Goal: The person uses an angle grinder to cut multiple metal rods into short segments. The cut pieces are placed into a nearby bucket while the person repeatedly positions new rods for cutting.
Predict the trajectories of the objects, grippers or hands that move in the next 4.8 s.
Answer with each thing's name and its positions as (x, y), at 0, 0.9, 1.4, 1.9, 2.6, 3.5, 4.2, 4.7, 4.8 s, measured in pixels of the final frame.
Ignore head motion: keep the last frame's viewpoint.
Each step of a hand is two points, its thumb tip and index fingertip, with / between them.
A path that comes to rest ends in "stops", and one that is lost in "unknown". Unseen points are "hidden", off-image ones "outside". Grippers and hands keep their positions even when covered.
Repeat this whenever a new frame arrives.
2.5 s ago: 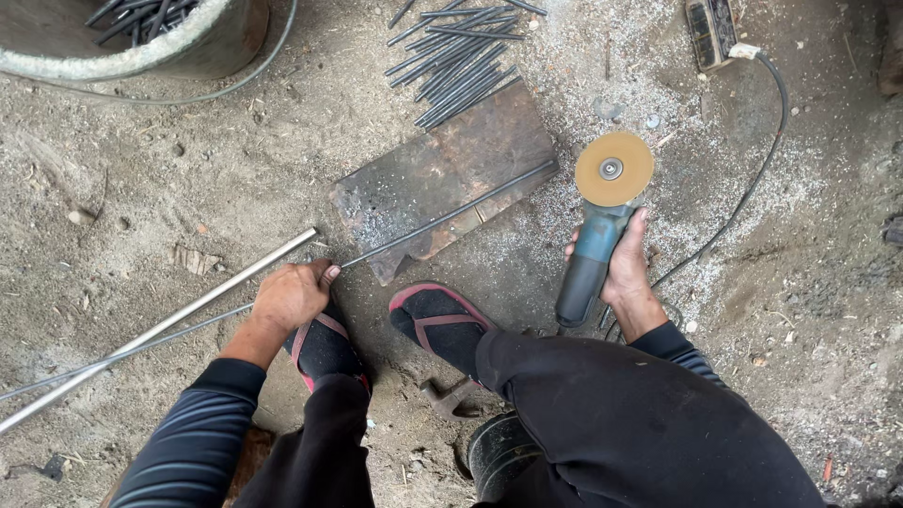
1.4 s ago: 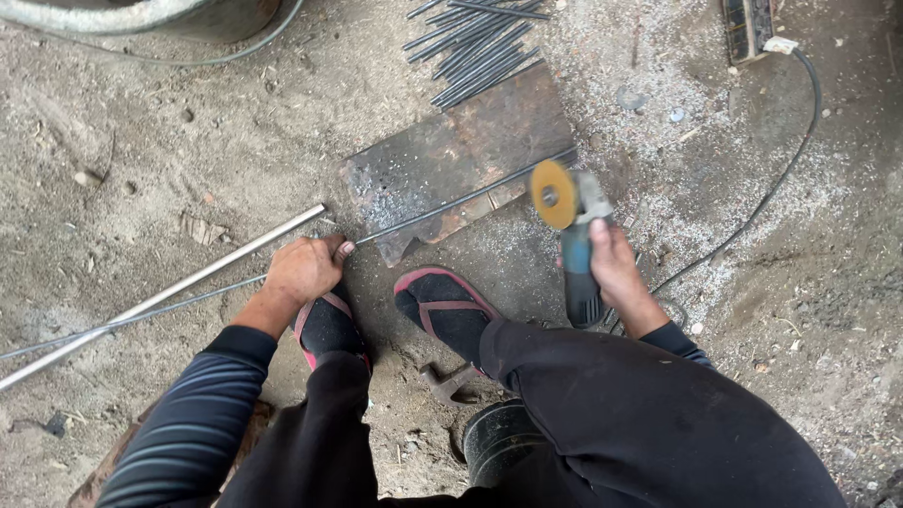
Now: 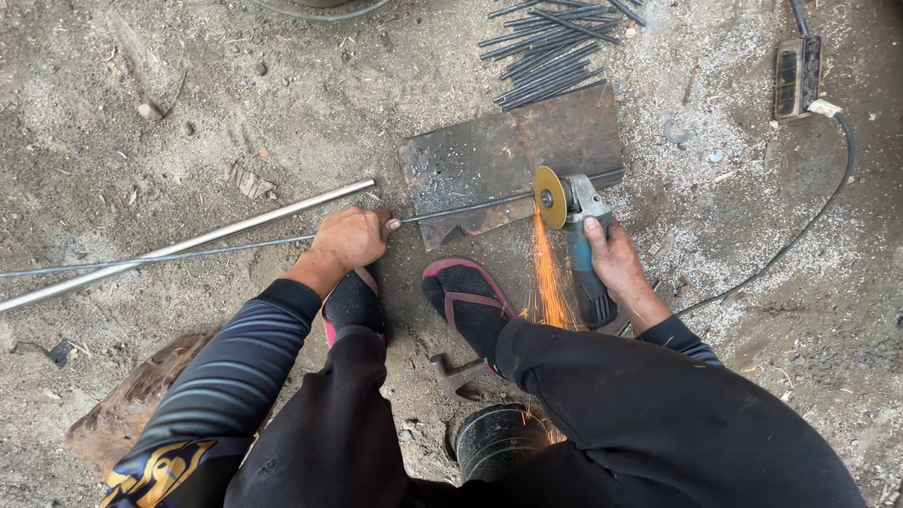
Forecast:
angle grinder: (580, 237) (587, 234) (588, 234) (586, 233) (606, 171) (663, 221) (612, 238) (578, 246) (578, 244)
long thin metal rod: (310, 237) (297, 236) (311, 232) (310, 234) (277, 243) (332, 236) (324, 230) stops
left hand: (394, 224)/(384, 226) (400, 224)/(393, 223) (393, 222)/(393, 218) (394, 224)/(394, 219) (321, 234)/(308, 226) (381, 223)/(380, 221) (388, 219)/(381, 219) stops
right hand: (588, 218)/(582, 218) (595, 213)/(591, 209) (595, 216)/(590, 217) (594, 216)/(590, 218) (636, 144)/(607, 150) (716, 212)/(661, 198) (642, 224)/(606, 229) (587, 232)/(583, 228) (587, 231)/(584, 227)

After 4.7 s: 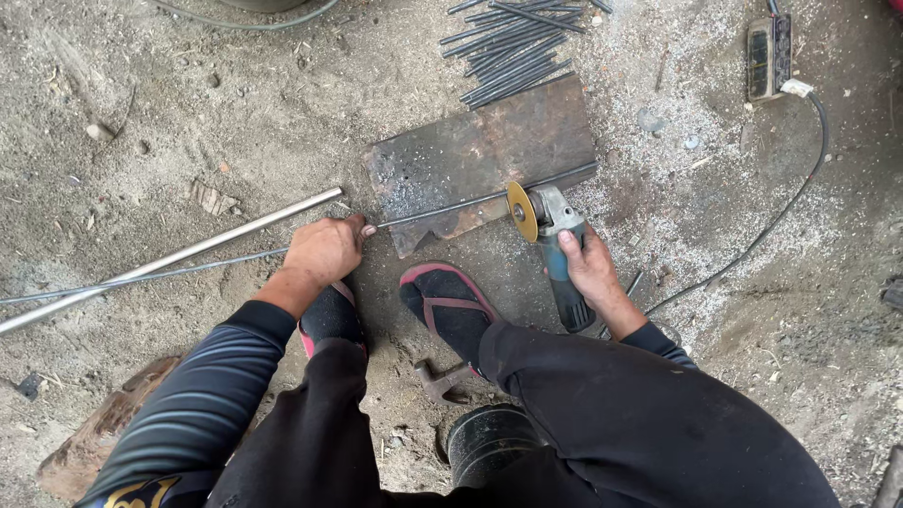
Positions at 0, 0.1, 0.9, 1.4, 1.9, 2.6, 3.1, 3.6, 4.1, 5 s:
angle grinder: (556, 247) (556, 245) (563, 239) (564, 234) (566, 234) (565, 234) (565, 236) (572, 201) (634, 160) (621, 228)
long thin metal rod: (296, 247) (297, 247) (290, 250) (285, 250) (283, 248) (281, 249) (282, 248) (254, 258) (266, 256) (296, 245)
left hand: (364, 232)/(360, 229) (365, 232)/(359, 230) (370, 232)/(366, 228) (367, 234)/(369, 225) (372, 232)/(370, 224) (373, 231)/(370, 225) (372, 231)/(369, 224) (350, 231)/(334, 215) (299, 253)/(291, 246) (329, 239)/(323, 236)
right hand: (563, 233)/(560, 228) (563, 232)/(561, 227) (566, 217)/(563, 216) (570, 216)/(568, 216) (571, 216)/(570, 219) (570, 216)/(568, 219) (573, 218)/(571, 220) (593, 175)/(570, 182) (692, 150)/(629, 137) (671, 218)/(617, 209)

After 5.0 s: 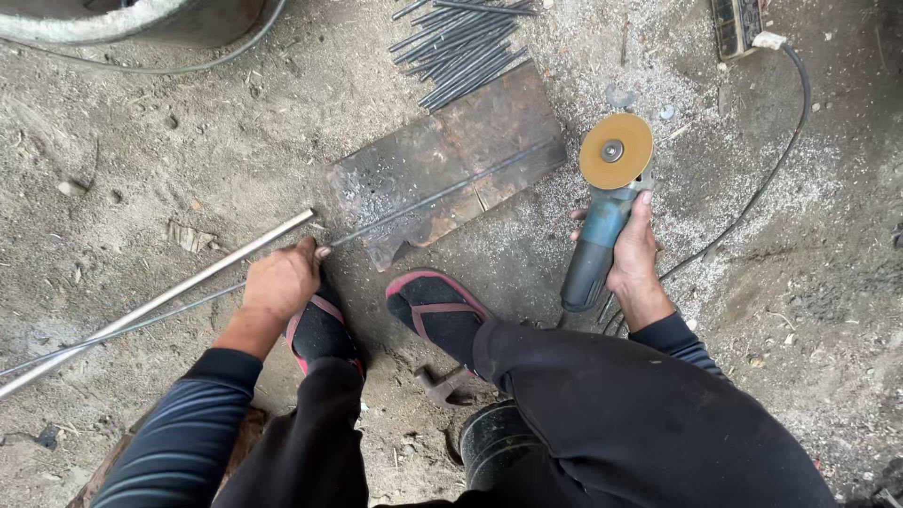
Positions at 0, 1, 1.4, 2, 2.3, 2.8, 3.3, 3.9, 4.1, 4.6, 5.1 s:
angle grinder: (605, 209) (602, 211) (566, 227) (536, 231) (538, 227) (533, 224) (537, 212) (534, 220) stops
long thin metal rod: (282, 267) (288, 268) (283, 268) (280, 272) (280, 272) (263, 278) (198, 296) (249, 274) (251, 274) (255, 273) (260, 272)
left hand: (314, 256)/(308, 254) (329, 250)/(322, 249) (335, 246)/(326, 246) (335, 248)/(329, 250) (336, 248)/(329, 249) (339, 252)/(334, 247) (324, 256)/(323, 246) (333, 254)/(333, 240) (327, 251)/(328, 242) stops
right hand: (654, 193)/(599, 189) (649, 194)/(595, 199) (587, 209)/(564, 213) (541, 215)/(538, 210) (543, 213)/(540, 208) (543, 205)/(543, 202) (535, 188)/(534, 192) (543, 200)/(541, 202) (536, 203)/(536, 205) (535, 205)/(537, 196) (536, 203)/(535, 211)

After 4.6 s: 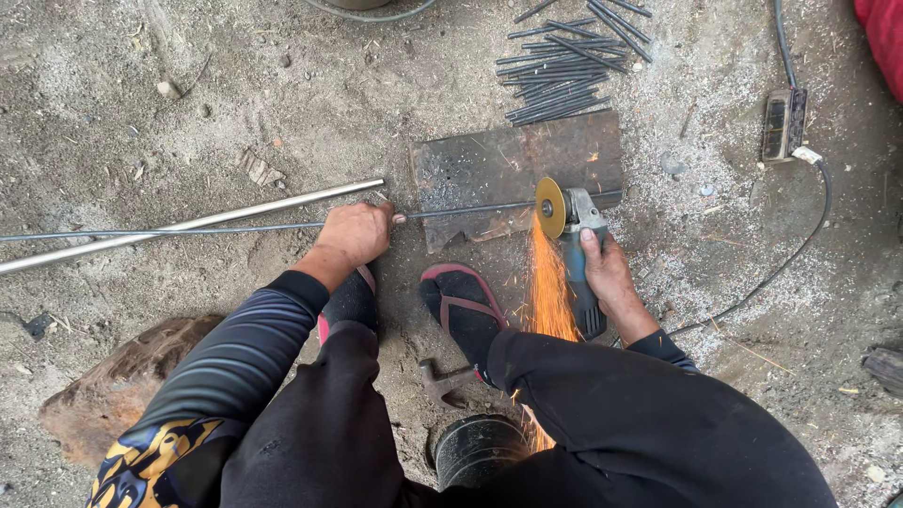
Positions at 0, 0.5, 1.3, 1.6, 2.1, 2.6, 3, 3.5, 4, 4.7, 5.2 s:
angle grinder: (574, 250) (578, 249) (652, 199) (639, 234) (640, 205) (648, 222) (653, 235) (644, 240) (643, 241) (634, 252) (641, 253)
long thin metal rod: (312, 226) (316, 226) (284, 234) (305, 241) (330, 236) (324, 236) (330, 248) (333, 247) (333, 246) (341, 238) (344, 239)
left hand: (393, 219)/(382, 218) (388, 220)/(385, 213) (304, 233)/(294, 224) (348, 234)/(333, 232) (380, 229)/(364, 223) (383, 227)/(360, 230) (395, 233)/(372, 238) (400, 232)/(379, 241) (396, 234)/(381, 240) (407, 227)/(385, 236) (402, 231)/(377, 240)
right hand: (585, 231)/(582, 227) (587, 230)/(577, 239) (702, 192)/(659, 177) (689, 227)/(647, 210) (688, 200)/(636, 189) (696, 219)/(641, 202) (702, 233)/(642, 213) (691, 234)/(639, 216) (690, 233)/(636, 218) (682, 242)/(626, 233) (689, 251)/(628, 243)

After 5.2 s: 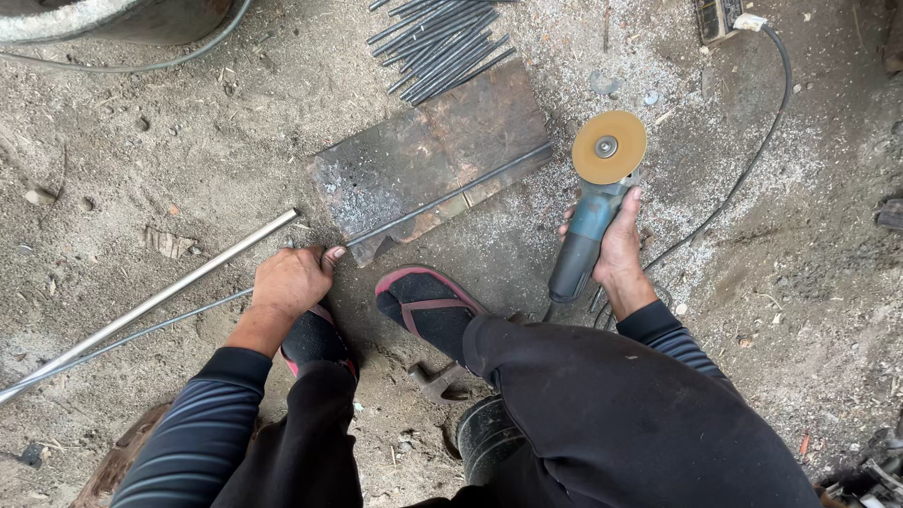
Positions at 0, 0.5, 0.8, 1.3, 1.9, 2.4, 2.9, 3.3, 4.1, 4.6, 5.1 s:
angle grinder: (597, 203) (560, 225) (530, 242) (533, 240) (534, 229) (536, 225) (535, 226) (536, 226) (535, 235) (549, 122) (608, 182)
long thin metal rod: (279, 278) (277, 275) (277, 277) (280, 276) (273, 278) (274, 279) (275, 279) (274, 278) (272, 281) (228, 294) (263, 282)
left hand: (336, 252)/(319, 266) (337, 250)/(326, 258) (345, 246)/(329, 261) (350, 244)/(334, 259) (356, 244)/(338, 261) (357, 243)/(339, 260) (359, 243)/(341, 260) (357, 242)/(340, 260) (355, 246)/(342, 254) (253, 291)/(242, 275) (316, 257)/(306, 259)
right hand: (645, 190)/(582, 194) (584, 208)/(559, 209) (537, 227)/(533, 220) (540, 228)/(544, 214) (538, 211)/(539, 205) (540, 207)/(544, 202) (539, 206)/(541, 200) (541, 209)/(545, 206) (545, 211)/(537, 215) (581, 93)/(551, 93) (664, 164)/(609, 151)

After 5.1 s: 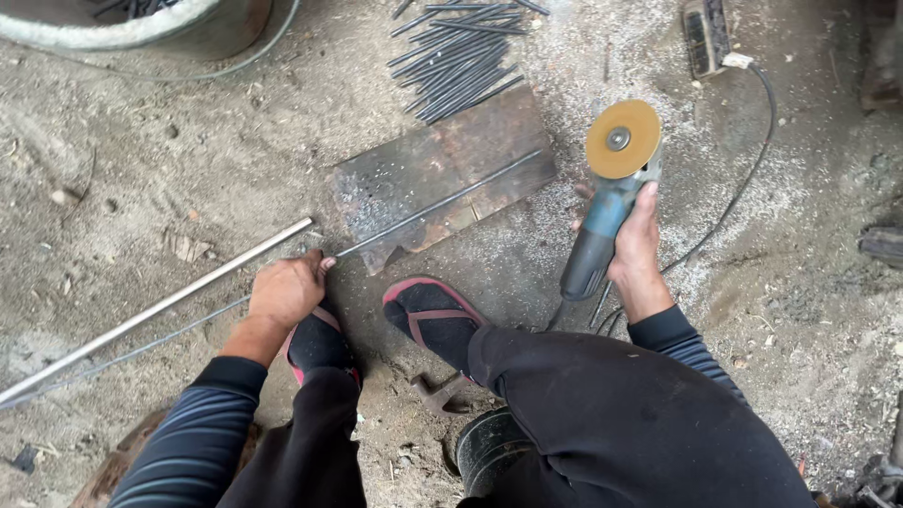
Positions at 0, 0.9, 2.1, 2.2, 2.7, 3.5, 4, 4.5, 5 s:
angle grinder: (610, 198) (601, 216) (596, 218) (595, 218) (594, 220) (554, 246) (544, 257) (538, 256) (534, 256)
long thin metal rod: (277, 285) (291, 282) stops
left hand: (329, 263)/(318, 265) (344, 257)/(335, 263) (346, 256)/(338, 263) (346, 255)/(336, 263) (345, 255)/(336, 262) (344, 256)/(337, 265) (347, 252)/(339, 259) (351, 250)/(344, 260) (352, 252)/(348, 259)
right hand: (661, 181)/(610, 169) (648, 196)/(599, 188) (639, 199)/(591, 192) (639, 199)/(591, 194) (638, 199)/(590, 193) (576, 229)/(555, 227) (558, 243)/(545, 238) (550, 241)/(541, 236) (538, 241)/(541, 228)

